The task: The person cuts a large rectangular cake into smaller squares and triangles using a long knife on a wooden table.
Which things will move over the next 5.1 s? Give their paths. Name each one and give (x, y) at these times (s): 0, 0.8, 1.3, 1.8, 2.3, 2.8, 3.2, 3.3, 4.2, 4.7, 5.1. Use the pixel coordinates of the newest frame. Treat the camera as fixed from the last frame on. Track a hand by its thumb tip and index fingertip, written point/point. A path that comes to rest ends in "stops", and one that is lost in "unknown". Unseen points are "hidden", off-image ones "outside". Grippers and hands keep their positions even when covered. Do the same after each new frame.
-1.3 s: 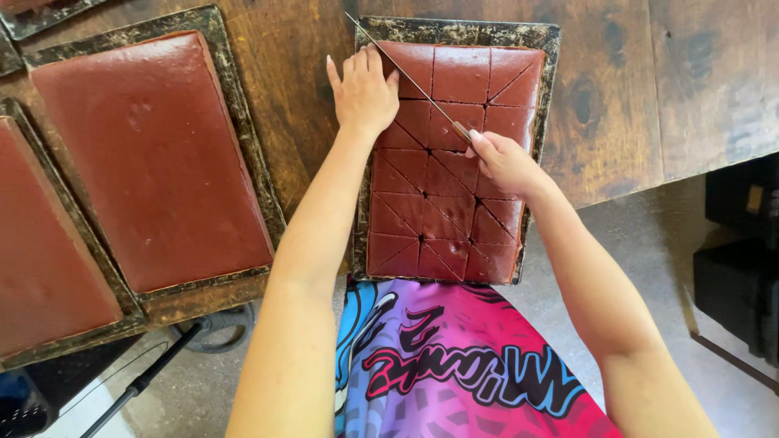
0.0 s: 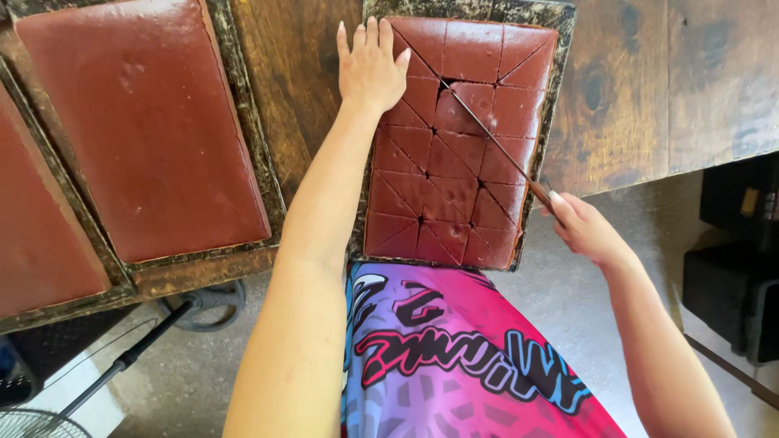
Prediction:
long knife with wooden handle: (505, 152) (550, 207) (580, 250) (590, 219) (531, 99) (512, 86) (519, 102) (518, 103) (542, 125) (618, 241) (614, 249)
left hand: (406, 53)/(380, 19) (419, 66)/(392, 21) (532, 219)/(544, 181) (501, 127)/(499, 85) (446, 42)/(439, 11) (451, 34)/(442, 19) (450, 34)/(437, 19) (449, 33)/(437, 19) (528, 174)/(552, 116) (542, 173)/(553, 135) (511, 220)/(498, 177)
right hand: (552, 196)/(543, 216) (587, 247)/(576, 262) (612, 290)/(598, 301) (626, 274)/(601, 286) (569, 155)/(551, 175) (551, 139)/(541, 164) (556, 154)/(544, 176) (553, 156)/(542, 178) (567, 172)/(558, 189) (646, 279)/(631, 293) (629, 284)/(604, 293)

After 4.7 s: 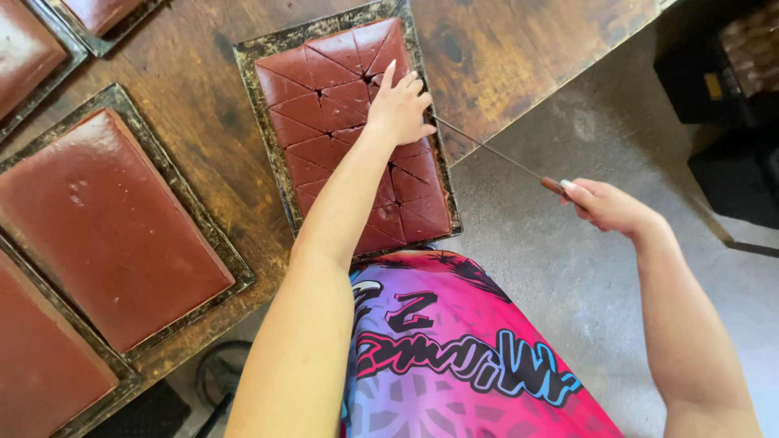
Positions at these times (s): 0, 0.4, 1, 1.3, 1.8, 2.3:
long knife with wooden handle: (511, 161) (499, 168) (280, 222) (264, 199) (286, 201) (286, 201)
baking tray with sliced chocolate cake: (349, 137) (349, 137) (349, 137) (349, 137) (387, 134) (403, 137)
left hand: (431, 134)/(425, 99) (397, 181)/(368, 150) (307, 223)/(287, 219) (290, 208)/(261, 205) (341, 205)/(316, 197) (333, 197)/(330, 191)
right hand: (568, 186)/(566, 206) (551, 198)/(539, 216) (476, 245)/(462, 234) (496, 217)/(493, 207) (488, 178)/(491, 183) (509, 175)/(499, 190)

